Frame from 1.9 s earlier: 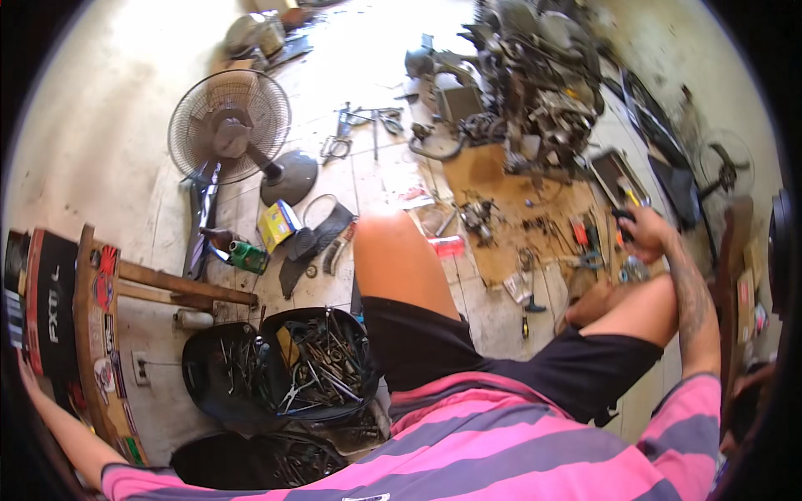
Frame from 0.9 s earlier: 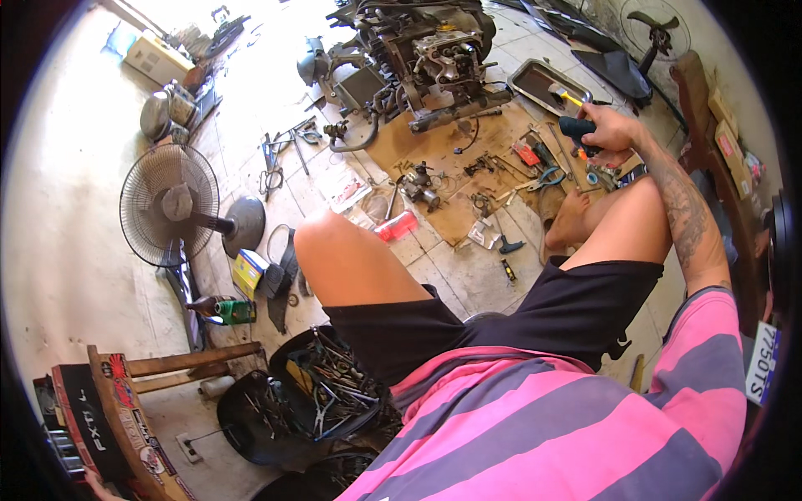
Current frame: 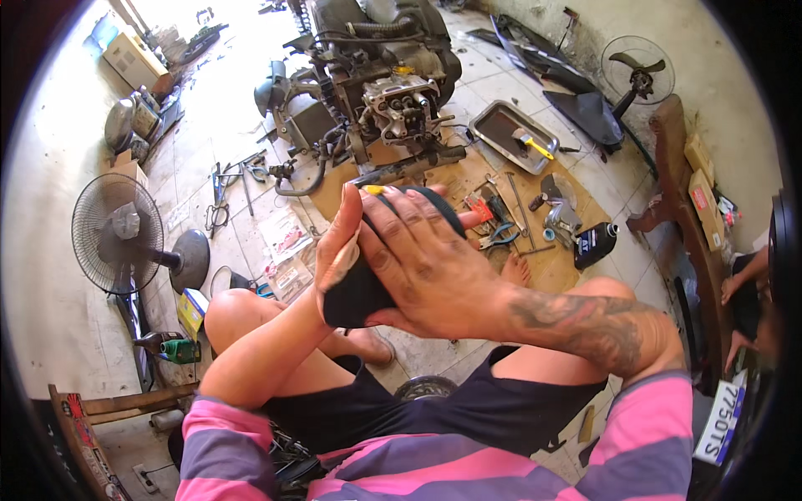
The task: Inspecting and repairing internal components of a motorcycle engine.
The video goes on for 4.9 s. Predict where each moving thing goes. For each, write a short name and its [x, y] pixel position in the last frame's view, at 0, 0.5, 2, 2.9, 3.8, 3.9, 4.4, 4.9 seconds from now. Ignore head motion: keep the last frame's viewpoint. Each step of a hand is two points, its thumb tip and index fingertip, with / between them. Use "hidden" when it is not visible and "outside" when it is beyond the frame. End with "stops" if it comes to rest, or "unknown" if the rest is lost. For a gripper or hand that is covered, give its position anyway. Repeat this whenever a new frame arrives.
dirty pink and dark teal rag: [363, 282] [441, 217] [445, 276] [444, 282] stops
left hand: [330, 227]/[397, 207] [471, 191]/[469, 197] [435, 293]/[430, 270] [398, 101]/[393, 98] [396, 103]/[393, 100] [393, 105]/[391, 101] [389, 105]/[386, 101] [395, 101]/[392, 97]
right hand: [372, 316]/[350, 224] [428, 186]/[397, 173] [453, 105]/[451, 107] [448, 90]/[448, 91] [420, 124]/[414, 130] [412, 122]/[406, 124] [399, 123]/[398, 121] [407, 123]/[403, 120]

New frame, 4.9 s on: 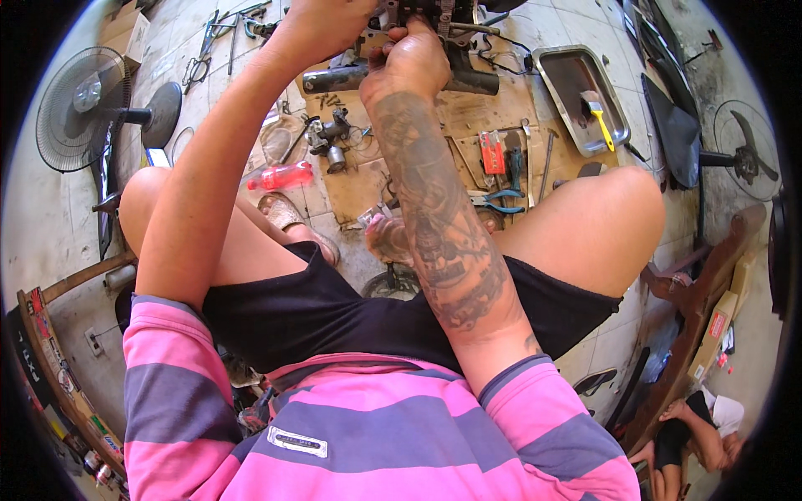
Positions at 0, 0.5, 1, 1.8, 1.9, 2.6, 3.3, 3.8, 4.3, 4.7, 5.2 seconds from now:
dirty pink and dark teal rag: [387, 240] [387, 240] [387, 240] [387, 240] [387, 240] [387, 240] [387, 240] [387, 240] [387, 240] [413, 241] [416, 241]
left hand: outside outside outside outside outside outside outside/[302, 1] outside/[338, 15] outside [409, 245]/[410, 232] [395, 244]/[395, 239]
right hand: [414, 20]/[410, 14] [406, 16]/[403, 14] [409, 16]/[403, 14] [416, 30]/[417, 47] [414, 31]/[416, 48] [399, 34]/[422, 34] [435, 37]/[459, 77] [516, 164]/[523, 154] [528, 146]/[529, 126] [559, 188]/[557, 158] [517, 258]/[522, 228]

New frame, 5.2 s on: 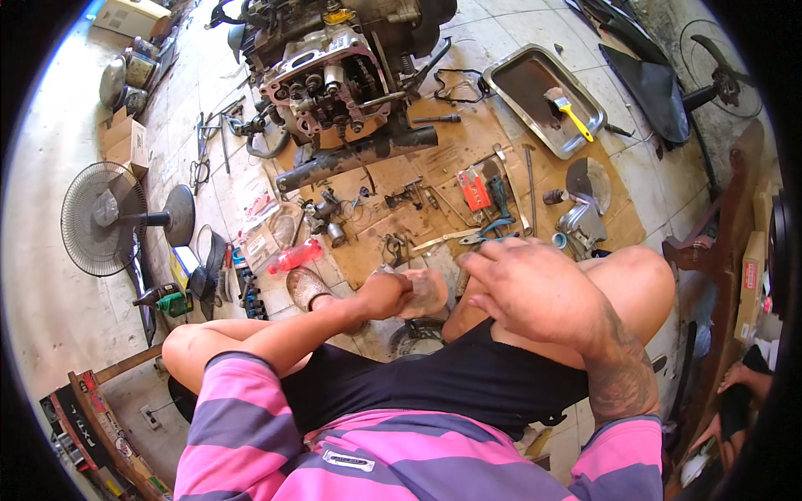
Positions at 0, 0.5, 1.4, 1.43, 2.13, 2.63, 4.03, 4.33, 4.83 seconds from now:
dirty pink and dark teal rag: [424, 292] [427, 282] [428, 273] [432, 282] [402, 304] [390, 249] [436, 274] [464, 261] [450, 263]
metal water pump with rubber hoses: [262, 150] [262, 150] [262, 150] [262, 150] [262, 150] [262, 150] [275, 151] [279, 142] [246, 151]
left hand: [405, 299]/[404, 295] [427, 299]/[426, 291] [417, 329]/[416, 278] [426, 329]/[425, 273] [403, 316]/[396, 285] [383, 229]/[400, 239] [265, 147]/[274, 156] [261, 140]/[276, 140] [220, 159]/[232, 155]
right hand: [481, 297]/[481, 268] [494, 249]/[502, 224] [437, 314]/[433, 312] [434, 324]/[420, 325] [407, 325]/[398, 315] [415, 278]/[429, 240] [454, 295]/[458, 271] [475, 276]/[482, 255] [466, 280]/[470, 258]

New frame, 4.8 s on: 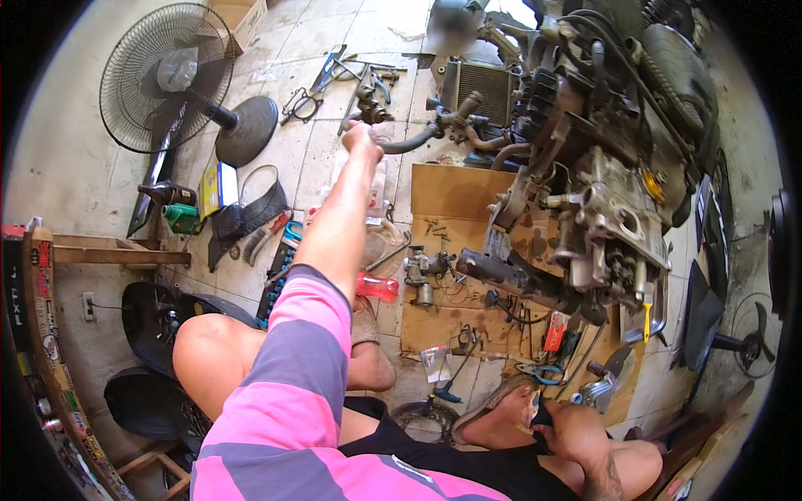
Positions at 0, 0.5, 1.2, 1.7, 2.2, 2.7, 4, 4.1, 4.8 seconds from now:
dirty pink and dark teal rag: [538, 412] [531, 408] [591, 380] [576, 404] [580, 429] [550, 437] [543, 449] [542, 451] [537, 463]
metal water pump with rubber hoses: [399, 145] [385, 355] outside outside outside outside outside outside outside
left hand: [348, 117]/[363, 123] [273, 210]/[293, 224] [541, 461]/[549, 478] [525, 471]/[547, 429] [523, 482]/[548, 408] [526, 479]/[553, 424] [522, 490]/[555, 410] [521, 492]/[556, 409] [510, 497]/[546, 408]
right hand: [540, 430]/[550, 414] [533, 424]/[542, 388] [603, 363]/[588, 361] [586, 398]/[595, 377] [608, 422]/[618, 399] [537, 462]/[551, 443] [535, 470]/[545, 452] [536, 472]/[542, 460] [538, 472]/[547, 455]

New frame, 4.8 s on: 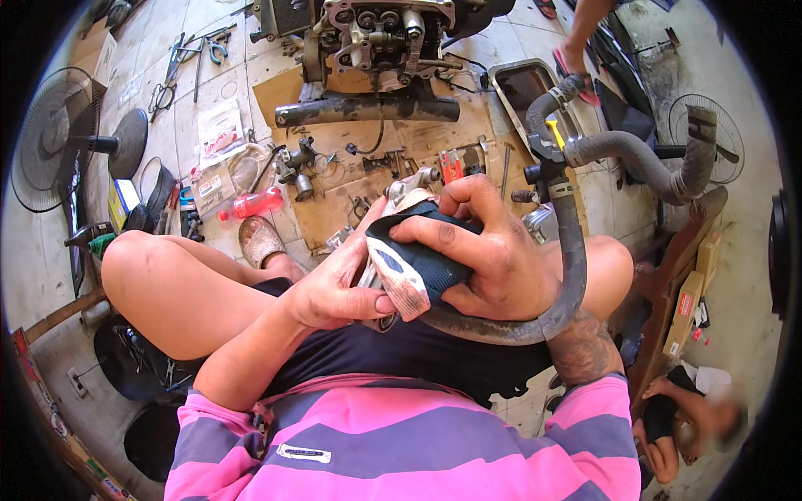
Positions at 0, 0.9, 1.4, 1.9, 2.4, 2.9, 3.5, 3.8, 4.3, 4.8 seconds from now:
dirty pink and dark teal rag: [416, 257] [491, 192] [415, 229] [454, 204] [435, 222] [429, 228] [479, 196] [482, 221] [446, 266] [463, 220]
metal water pump with rubber hoses: [536, 329] [544, 309] [509, 309] [526, 283] [520, 313] [540, 317] [549, 297] [530, 318] [534, 317] [543, 307]
left hand: [389, 306]/[409, 201] [375, 298]/[386, 176] [398, 285]/[392, 200] [390, 292]/[370, 171] [403, 291]/[397, 192] [369, 288]/[389, 186] [405, 319]/[397, 184] [430, 337]/[396, 165] [387, 313]/[377, 158] [334, 306]/[402, 198]
right hand: [440, 279]/[404, 230] [493, 182]/[484, 157] [405, 242]/[416, 198] [442, 179]/[443, 159] [431, 253]/[416, 203] [445, 293]/[424, 253] [506, 199]/[475, 149] [451, 279]/[453, 185] [458, 286]/[438, 273] [447, 232]/[443, 220]

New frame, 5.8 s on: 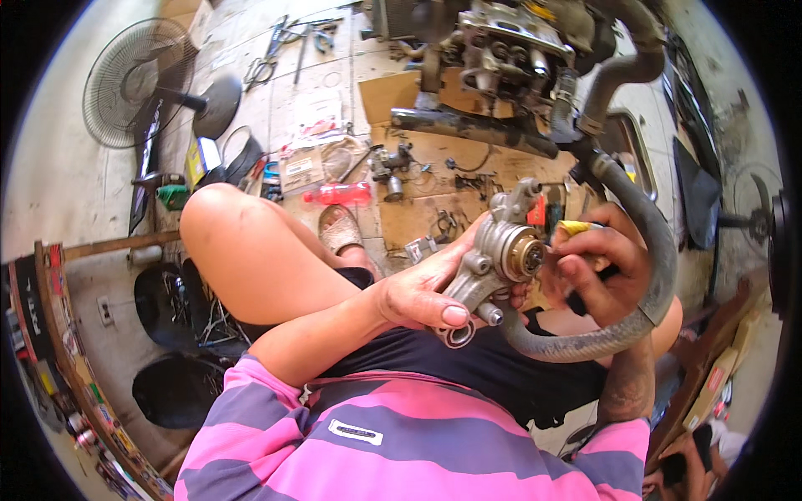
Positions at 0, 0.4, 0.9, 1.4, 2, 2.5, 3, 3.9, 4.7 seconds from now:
dirty pink and dark teal rag: [571, 261] [592, 263] [584, 255] [570, 245] [536, 225] [525, 241] [584, 201] [534, 287] [490, 268]
metal water pump with rubber hoses: [622, 333] [495, 159] [360, 72] [400, 105] [416, 109] [392, 111] [416, 71] stops
left hand: [464, 321]/[512, 210] [267, 188]/[354, 64] [303, 67]/[311, 65] [355, 95]/[357, 98] [367, 94]/[384, 91] [338, 100]/[356, 99] [599, 200]/[592, 98] [498, 297]/[533, 215] [508, 260]/[504, 248]
right hand: [566, 256]/[570, 248] [599, 229]/[598, 227] [586, 225]/[585, 222] [569, 220]/[567, 216] [534, 235]/[533, 189] [543, 248]/[524, 220] [585, 205]/[560, 147] [580, 250]/[548, 276] [473, 343]/[479, 309]

